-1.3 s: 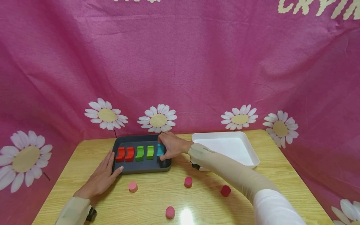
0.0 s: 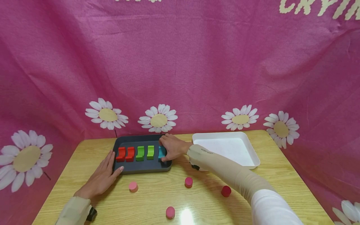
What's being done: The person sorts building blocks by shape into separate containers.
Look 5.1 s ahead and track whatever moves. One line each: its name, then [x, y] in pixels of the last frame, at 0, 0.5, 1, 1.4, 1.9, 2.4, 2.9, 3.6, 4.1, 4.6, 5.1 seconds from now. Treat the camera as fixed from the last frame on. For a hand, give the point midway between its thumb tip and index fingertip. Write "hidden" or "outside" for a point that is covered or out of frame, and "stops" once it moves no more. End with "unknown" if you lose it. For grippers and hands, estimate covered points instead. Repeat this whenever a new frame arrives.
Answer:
right hand: [164, 151] [165, 151] [163, 149] [170, 146] [178, 150] [191, 153] [209, 156] [229, 154] [243, 151] [247, 149] [246, 149]

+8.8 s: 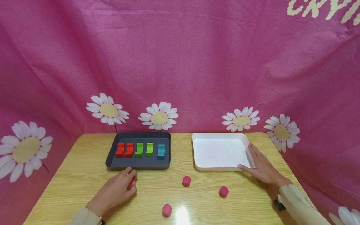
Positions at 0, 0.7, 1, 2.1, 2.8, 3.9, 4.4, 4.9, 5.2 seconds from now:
light pink cylinder block: [132, 182] [137, 180] [145, 173] [194, 148] [207, 149] hidden hidden hidden [203, 150]
left hand: [140, 181] [147, 175] [154, 169] [198, 143] [210, 146] [207, 149] [208, 148] stops

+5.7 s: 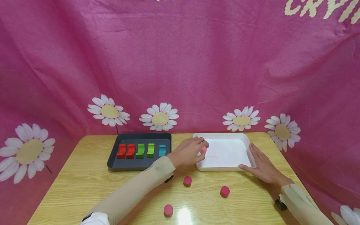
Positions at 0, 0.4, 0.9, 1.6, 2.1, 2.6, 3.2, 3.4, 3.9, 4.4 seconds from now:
left hand: [207, 149] [204, 157] [193, 172] [181, 203] [178, 207] [178, 208] [178, 210] [177, 210] [177, 211] [179, 206]

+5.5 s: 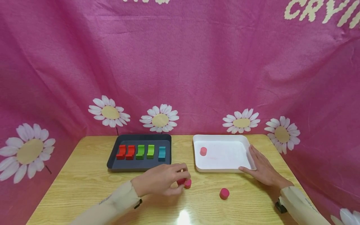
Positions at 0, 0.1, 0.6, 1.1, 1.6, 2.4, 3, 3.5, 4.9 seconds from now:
dark pink cylinder block: [181, 181] [183, 178] [197, 163] [208, 156] [214, 150] stops
left hand: [188, 180] [190, 177] [202, 163] [211, 157] [218, 150] [220, 150] [220, 151] stops

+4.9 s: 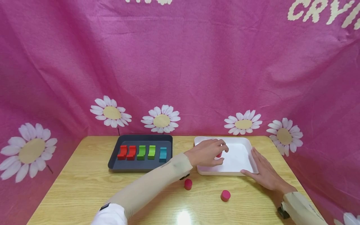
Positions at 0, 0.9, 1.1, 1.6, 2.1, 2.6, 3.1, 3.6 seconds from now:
left hand: [224, 153] [206, 159] [204, 162] [197, 171] [196, 177] [195, 180] stops

